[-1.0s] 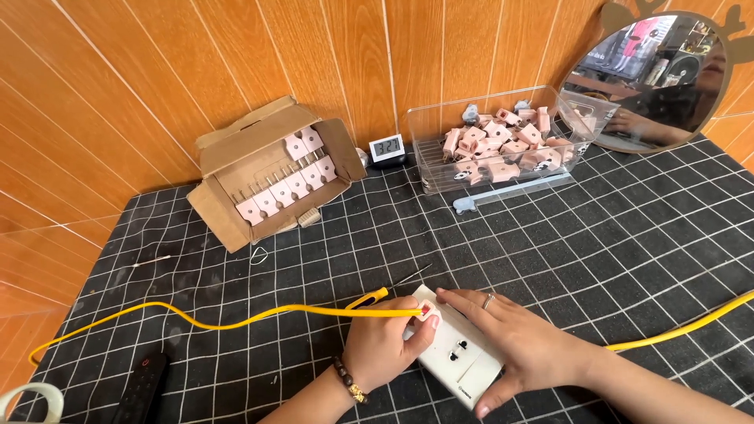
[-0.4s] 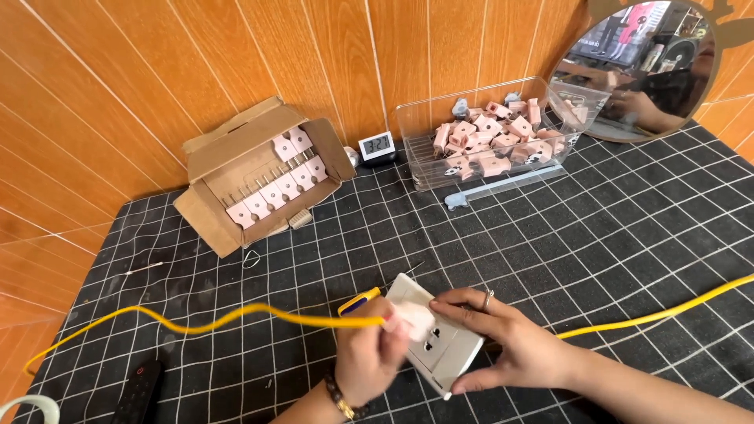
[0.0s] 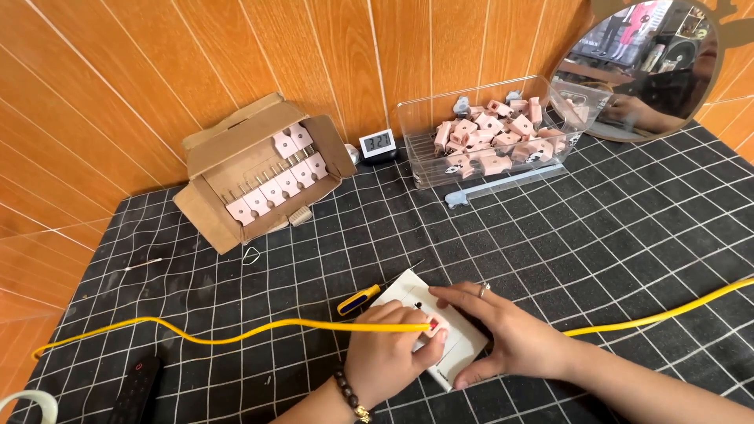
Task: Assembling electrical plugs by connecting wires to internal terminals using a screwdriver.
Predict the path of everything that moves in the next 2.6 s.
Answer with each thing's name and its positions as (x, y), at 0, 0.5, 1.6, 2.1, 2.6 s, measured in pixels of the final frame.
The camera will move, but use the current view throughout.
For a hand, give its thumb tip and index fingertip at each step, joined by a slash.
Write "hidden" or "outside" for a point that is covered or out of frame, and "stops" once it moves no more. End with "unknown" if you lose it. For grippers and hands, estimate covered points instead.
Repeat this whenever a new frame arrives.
right hand: (458, 391)/(434, 293) (471, 312)/(454, 306) (463, 310)/(444, 286) (464, 308)/(455, 312) (459, 320)/(456, 323)

